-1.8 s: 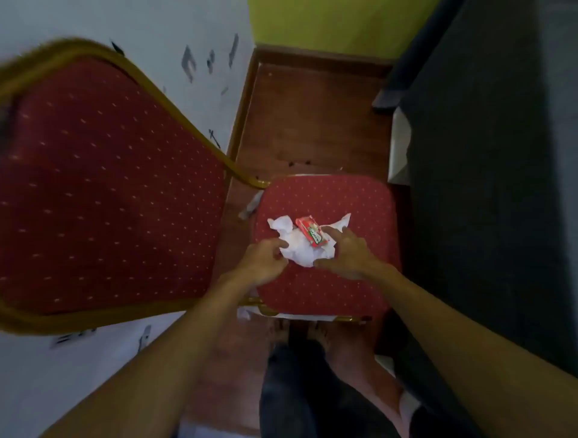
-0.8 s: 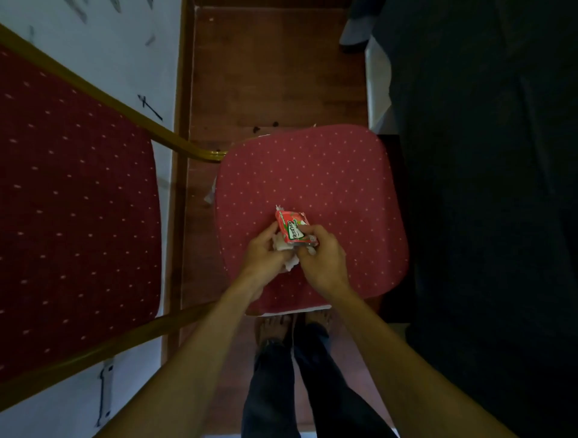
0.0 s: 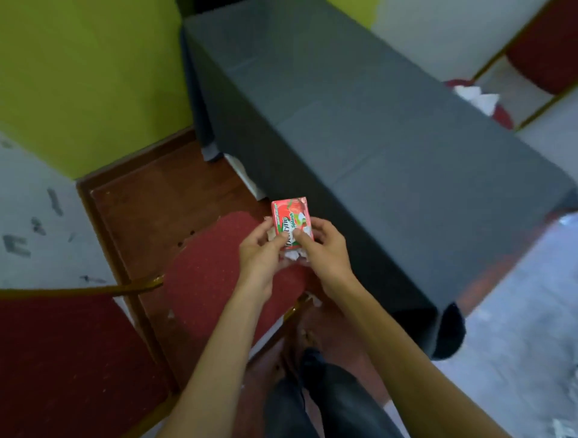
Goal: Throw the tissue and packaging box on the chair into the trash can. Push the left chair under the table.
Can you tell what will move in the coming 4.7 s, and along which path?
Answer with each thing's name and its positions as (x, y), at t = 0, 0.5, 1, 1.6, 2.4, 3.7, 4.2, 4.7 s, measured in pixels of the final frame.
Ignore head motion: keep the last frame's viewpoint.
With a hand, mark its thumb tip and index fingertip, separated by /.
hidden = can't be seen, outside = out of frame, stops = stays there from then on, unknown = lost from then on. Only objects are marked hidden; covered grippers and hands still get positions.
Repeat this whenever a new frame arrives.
red carton with white tissue: (292, 225) (497, 275) (450, 323) (446, 318) (426, 335) stops
red padded chair with gold frame: (185, 303) (185, 303) (185, 303) (185, 303) (185, 303) (174, 313) (215, 255) (243, 220)
left hand: (289, 235)/(283, 217) (522, 286)/(533, 268) (476, 327)/(471, 319) (470, 319)/(474, 315) (349, 274)/(369, 261) (12, 435)/outside (139, 304)/(122, 263) (211, 240)/(202, 219)
right hand: (295, 231)/(302, 221) (528, 285)/(526, 283) (479, 328)/(475, 325) (478, 326)/(471, 323) (390, 271)/(382, 270) outside/(73, 381) (166, 358)/(176, 285) (229, 290)/(235, 237)

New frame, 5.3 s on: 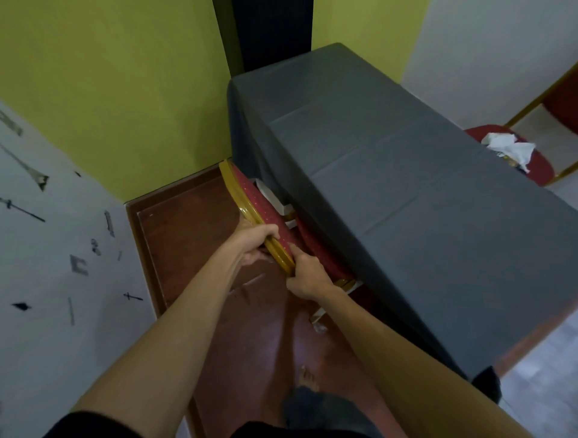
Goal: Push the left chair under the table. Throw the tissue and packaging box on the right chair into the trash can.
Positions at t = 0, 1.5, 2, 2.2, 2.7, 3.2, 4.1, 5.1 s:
red padded chair with gold frame: (278, 230) (266, 242) (264, 237) (269, 242) stops
left hand: (279, 239)/(273, 221) (268, 256)/(258, 237) (270, 262)/(263, 254) (275, 281)/(278, 275) (365, 363)/(363, 350) (566, 379)/(559, 365) outside outside
right hand: (287, 282)/(291, 241) (278, 299)/(286, 260) (283, 299)/(290, 267) (301, 316)/(295, 295) (406, 390)/(399, 362) outside outside outside

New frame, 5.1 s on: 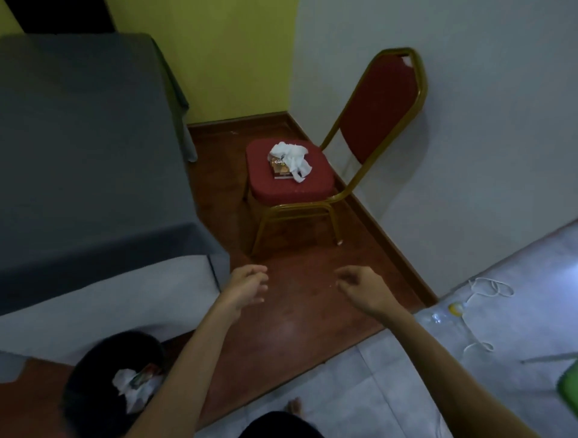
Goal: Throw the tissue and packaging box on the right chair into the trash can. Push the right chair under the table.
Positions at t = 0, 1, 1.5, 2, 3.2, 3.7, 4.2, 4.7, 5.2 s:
brown snack box with white tissue: (288, 162) (288, 162) (287, 164) (287, 174) (101, 323) (102, 380) (121, 384) (128, 370) (128, 370)
left hand: (262, 274)/(268, 269) (289, 161)/(294, 160) (285, 161)/(270, 159) (290, 172)/(283, 169) (106, 328)/(87, 333) (91, 380)/(82, 388) (111, 389)/(98, 393) (138, 341)/(113, 331) (280, 180)/(266, 161)
right hand: (337, 282)/(336, 272) (308, 143)/(306, 140) (295, 161)/(281, 148) (299, 163)/(293, 164) (112, 329)/(91, 330) (108, 380)/(98, 386) (128, 370)/(113, 363) (164, 324)/(140, 309) (287, 178)/(275, 159)

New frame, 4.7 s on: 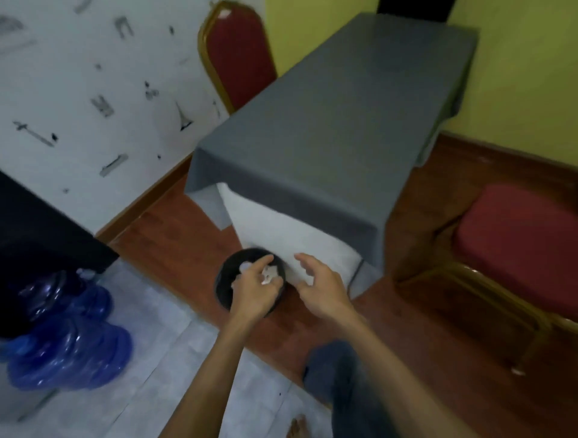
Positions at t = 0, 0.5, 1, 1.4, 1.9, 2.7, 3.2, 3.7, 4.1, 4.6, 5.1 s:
red padded chair with gold frame: (524, 257) (524, 257) (524, 257) (524, 257) outside outside (577, 193) (516, 177) (493, 163) (467, 161) (444, 160)
left hand: (279, 276)/(273, 255) (514, 260)/(513, 226) outside outside outside outside outside outside outside outside outside/(577, 105)
right hand: (299, 282)/(295, 256) (525, 263)/(529, 232) outside outside outside outside outside outside outside outside outside

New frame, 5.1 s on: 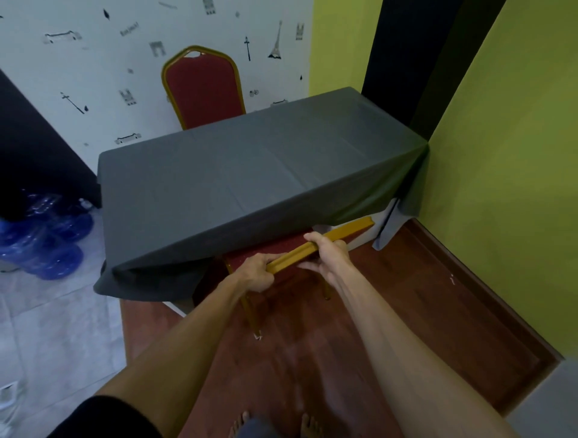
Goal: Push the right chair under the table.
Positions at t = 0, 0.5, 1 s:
red padded chair with gold frame: (294, 250) (293, 250) (280, 256)
left hand: (270, 278)/(289, 255) (270, 279)/(289, 255) (260, 287)/(278, 259)
right hand: (303, 237)/(309, 241) (303, 238)/(308, 241) (306, 235)/(326, 238)

